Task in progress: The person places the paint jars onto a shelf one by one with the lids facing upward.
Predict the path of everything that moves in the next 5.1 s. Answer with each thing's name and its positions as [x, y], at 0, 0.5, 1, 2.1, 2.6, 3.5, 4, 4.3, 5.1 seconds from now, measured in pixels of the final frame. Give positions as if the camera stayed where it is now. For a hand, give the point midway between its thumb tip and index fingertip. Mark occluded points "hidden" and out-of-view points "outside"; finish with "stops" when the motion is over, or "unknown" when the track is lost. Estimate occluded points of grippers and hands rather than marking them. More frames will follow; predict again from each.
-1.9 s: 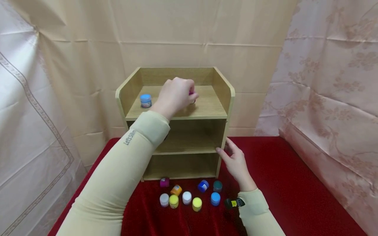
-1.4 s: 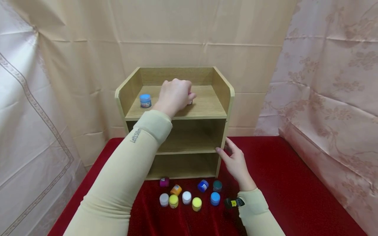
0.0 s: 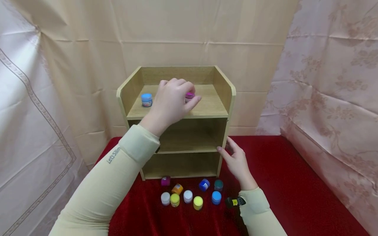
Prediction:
left hand: [197, 97] [193, 121] [184, 142] [169, 162] [173, 180] [169, 197] [168, 199] [167, 199] [166, 200]

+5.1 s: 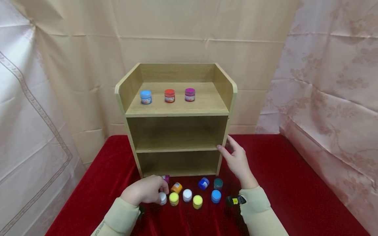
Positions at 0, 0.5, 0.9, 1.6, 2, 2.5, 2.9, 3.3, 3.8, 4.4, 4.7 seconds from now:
white paint jar: [162, 199] [162, 199] [162, 199] hidden hidden [164, 189] [166, 176] [166, 166] [172, 163] [186, 131] [193, 111]
left hand: [165, 200] [165, 189] [166, 190] [163, 198] [163, 199] [166, 187] [170, 175] [169, 165] [174, 163] [189, 131] [196, 109]

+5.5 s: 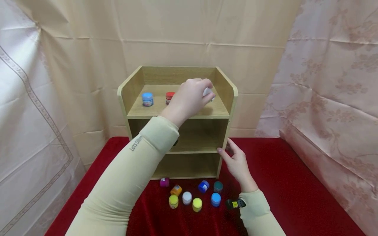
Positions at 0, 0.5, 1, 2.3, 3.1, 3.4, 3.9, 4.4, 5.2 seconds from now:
left hand: [213, 91] [214, 95] [213, 97] [213, 92] [197, 126] [188, 138] [172, 148] [167, 151] [171, 173]

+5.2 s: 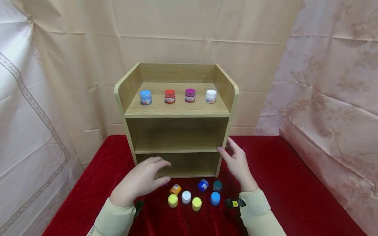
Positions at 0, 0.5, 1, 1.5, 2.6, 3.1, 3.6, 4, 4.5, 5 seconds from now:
purple paint jar: [164, 181] [164, 181] [165, 180] [165, 181] [165, 179] [163, 174] [160, 178] [160, 183] [161, 186] [160, 187]
left hand: [170, 172] [168, 177] [169, 180] [169, 182] [168, 182] [166, 173] [163, 179] [163, 186] stops

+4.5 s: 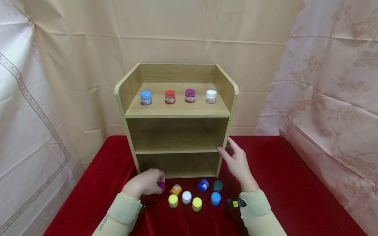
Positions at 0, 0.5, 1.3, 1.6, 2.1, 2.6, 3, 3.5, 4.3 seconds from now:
purple paint jar: [161, 186] [161, 187] [160, 187] [160, 188] [159, 189] [160, 191] [160, 191] [158, 185] [155, 176]
left hand: [163, 188] [163, 187] [162, 190] [160, 190] [162, 183] [163, 187] [163, 187] [165, 186] [159, 177]

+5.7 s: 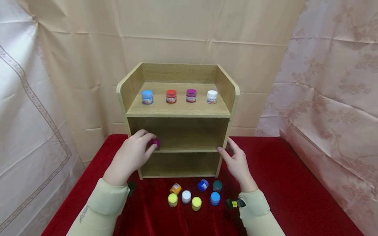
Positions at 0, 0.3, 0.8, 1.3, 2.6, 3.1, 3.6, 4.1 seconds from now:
purple paint jar: [155, 144] [156, 137] hidden hidden hidden [150, 135] stops
left hand: [157, 143] [158, 138] [157, 136] [153, 132] [168, 139] [181, 151] [180, 161] [175, 167]

